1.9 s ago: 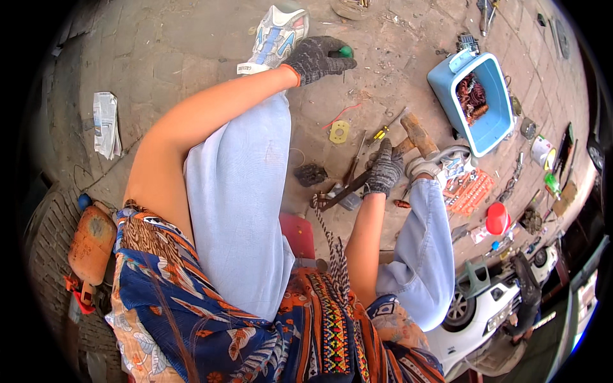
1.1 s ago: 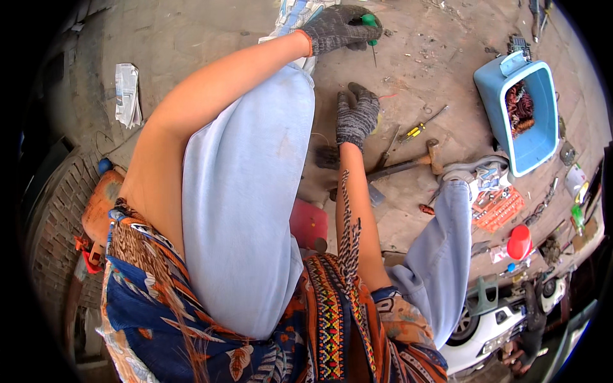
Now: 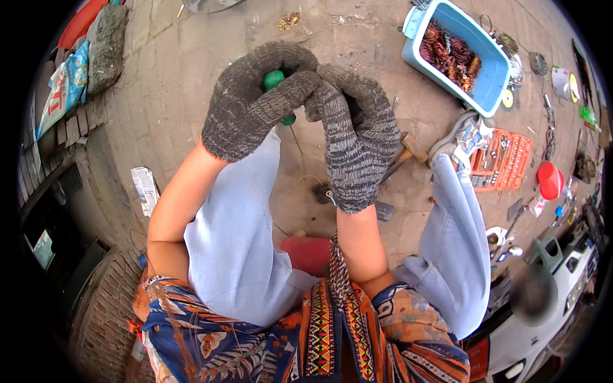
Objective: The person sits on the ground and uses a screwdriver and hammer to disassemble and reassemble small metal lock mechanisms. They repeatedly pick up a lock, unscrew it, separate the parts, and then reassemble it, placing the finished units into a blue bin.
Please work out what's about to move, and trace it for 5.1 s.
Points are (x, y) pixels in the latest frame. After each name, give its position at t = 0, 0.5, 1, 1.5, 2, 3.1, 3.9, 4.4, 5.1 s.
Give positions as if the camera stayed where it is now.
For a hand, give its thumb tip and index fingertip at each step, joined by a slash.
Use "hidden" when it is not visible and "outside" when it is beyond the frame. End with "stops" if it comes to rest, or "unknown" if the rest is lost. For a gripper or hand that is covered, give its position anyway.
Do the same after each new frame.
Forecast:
green-handled screwdriver: (286, 115) (226, 274) (214, 294) (222, 289) (315, 270) (313, 321) (304, 318) (300, 321) (299, 304)
thin metal blade: hidden hidden hidden hidden (436, 214) (370, 342) (382, 364) (395, 344) (390, 307)
small copper contact piece: hidden hidden hidden hidden (358, 227) (349, 312) (337, 310) (330, 313) (327, 288)
left hand: (306, 84)/(309, 67) (210, 232)/(202, 192) (136, 264)/(130, 225) (169, 247)/(165, 204) (347, 241)/(349, 206) (332, 313)/(340, 296) (325, 309)/(330, 301) (315, 313)/(324, 299) (311, 290)/(328, 271)
right hand: (323, 95)/(327, 80) (246, 237)/(248, 204) (327, 63)/(325, 53) (351, 73)/(350, 73) (486, 228)/(465, 210) (372, 366)/(431, 333) (365, 365)/(371, 340) (359, 328)/(361, 318) (368, 301)/(368, 287)

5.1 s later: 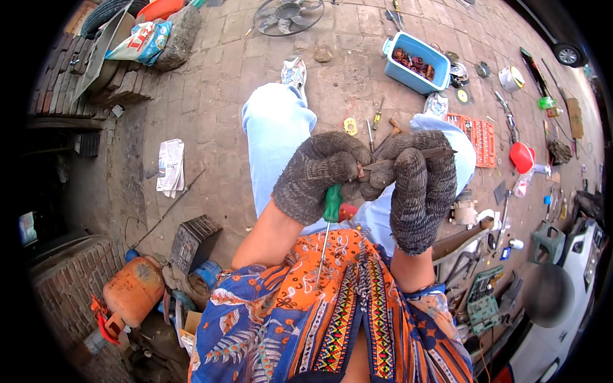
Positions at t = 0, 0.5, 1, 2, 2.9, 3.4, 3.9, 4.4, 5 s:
green-handled screwdriver: (331, 213) (330, 205) (337, 187) (329, 165) (292, 65) (308, 91) (323, 114) (356, 95) (354, 98)
thin metal blade: (421, 156) hidden hidden (400, 133) (394, 116) (392, 111) (388, 112) (392, 105) (398, 94)
small copper contact piece: (360, 170) (364, 161) (366, 141) (366, 109) hidden hidden hidden hidden hidden
left hand: (345, 171)/(358, 152) (346, 162)/(360, 146) (347, 145)/(352, 131) (355, 123)/(356, 116) (306, 46)/(301, 46) (333, 108)/(332, 101) (343, 92)/(341, 89) (374, 79)/(378, 74) (372, 84)/(376, 78)
right hand: (401, 152)/(395, 144) (415, 145)/(408, 133) (395, 155)/(396, 141) (369, 129)/(378, 116) (405, 106)/(400, 103) (402, 111)/(397, 109) (396, 109)/(387, 108) (403, 91)/(399, 90) (390, 90)/(393, 90)

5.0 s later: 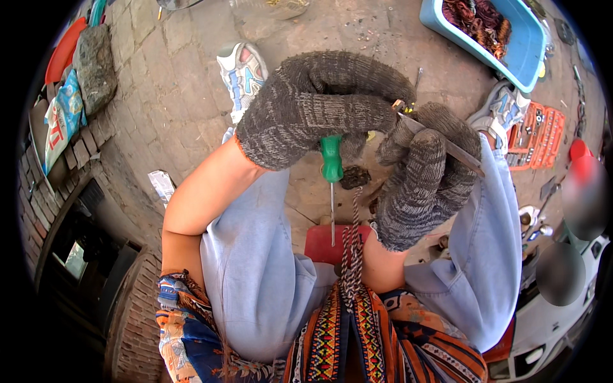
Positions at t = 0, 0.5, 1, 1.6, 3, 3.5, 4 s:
green-handled screwdriver: (332, 170) (338, 165) (343, 156) (340, 155) (325, 147) (335, 157) (330, 148)
thin metal blade: (441, 142) (440, 138) (443, 140) (440, 140) (422, 127) stops
small copper contact piece: (397, 105) (394, 106) (399, 106) (392, 108) (372, 112) (376, 101) (376, 91)
left hand: (378, 122)/(395, 83) (378, 118)/(391, 88) (377, 119)/(390, 90) (374, 117)/(388, 91) (348, 115)/(363, 90) (365, 111)/(380, 88) (359, 97)/(371, 77)
right hand: (422, 133)/(432, 115) (415, 130)/(429, 115) (418, 128)/(431, 114) (412, 128)/(427, 113) (394, 123)/(405, 109) (398, 116)/(408, 104) (403, 119)/(415, 108)

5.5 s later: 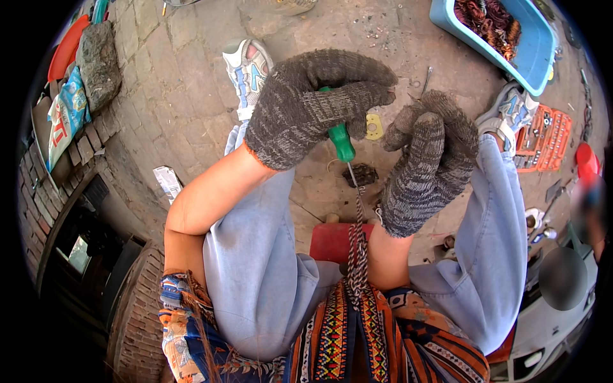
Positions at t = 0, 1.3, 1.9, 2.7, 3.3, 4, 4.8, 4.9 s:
green-handled screwdriver: (345, 150) (333, 138) (320, 152) (332, 145) (335, 141) (334, 142) (333, 133) (333, 131)
thin metal blade: hidden (395, 106) (392, 117) (396, 105) (414, 88) stops
small copper contact piece: (392, 89) (377, 88) (372, 105) (378, 90) (381, 91) (385, 94) (363, 75) (360, 72)
left hand: (373, 96)/(382, 76) (357, 90)/(365, 76) (357, 97)/(366, 85) (358, 90)/(370, 74) (362, 93)/(374, 77) (364, 100)/(375, 81) stops
right hand: (418, 121)/(426, 102) (399, 118)/(406, 100) (396, 124)/(399, 106) (405, 118)/(397, 98) (380, 105)/(398, 89) (384, 106)/(395, 91) (378, 104)/(391, 95) (377, 106)/(389, 96)

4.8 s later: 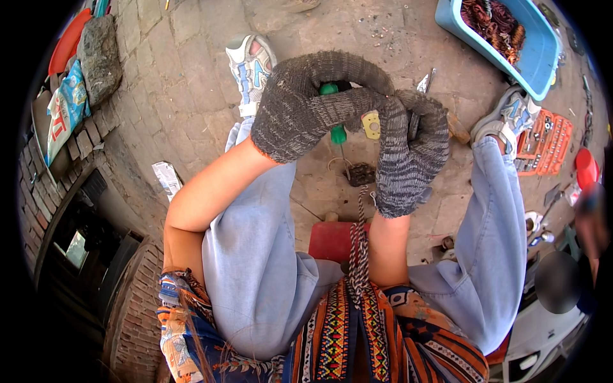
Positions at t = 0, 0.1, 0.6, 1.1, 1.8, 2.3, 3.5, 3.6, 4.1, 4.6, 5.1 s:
green-handled screwdriver: (338, 134) (339, 132) (323, 109) (318, 95) (316, 84) (331, 108) (358, 96) stops
thin metal blade: (422, 88) (422, 88) (393, 83) hidden hidden (348, 83) stops
small copper contact piece: (370, 76) (367, 73) (353, 62) (362, 80) (361, 73) hidden hidden hidden hidden hidden hidden
left hand: (368, 101)/(377, 80) (368, 104)/(378, 81) (344, 71)/(348, 52) (349, 85)/(357, 59) (349, 80)/(354, 55) (349, 80)/(347, 74) (332, 77)/(332, 71) stops
right hand: (384, 106)/(397, 97) (383, 107)/(395, 97) (387, 100)/(385, 81) (393, 110)/(394, 87) (376, 99)/(379, 79) (332, 114)/(333, 100) (346, 95)/(354, 87) stops

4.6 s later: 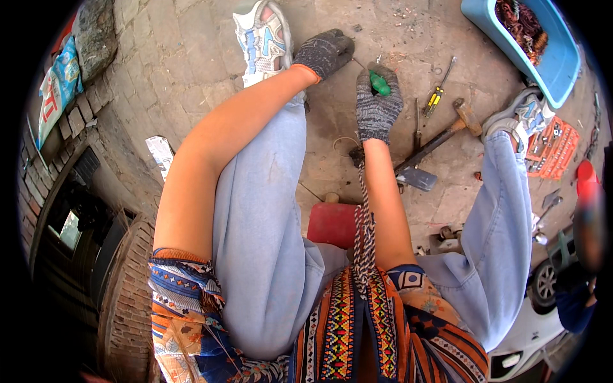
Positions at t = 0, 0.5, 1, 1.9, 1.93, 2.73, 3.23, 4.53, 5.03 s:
green-handled screwdriver: (375, 79) (374, 78) (374, 78) (372, 80) (372, 80) (371, 80) (370, 78) (339, 54) (323, 37)
left hand: (349, 55)/(348, 48) (349, 55)/(350, 48) (350, 55)/(351, 47) (350, 55)/(350, 48) (350, 55)/(350, 49) (350, 55)/(349, 47) (351, 54)/(355, 46) (344, 62)/(354, 46) (330, 46)/(335, 31)
right hand: (362, 75)/(370, 68) (362, 74)/(370, 67) (363, 74)/(370, 67) (361, 77)/(368, 68) (361, 77)/(367, 68) (361, 75)/(367, 67) (359, 73)/(366, 66) (428, 125)/(444, 136) (392, 88)/(402, 82)

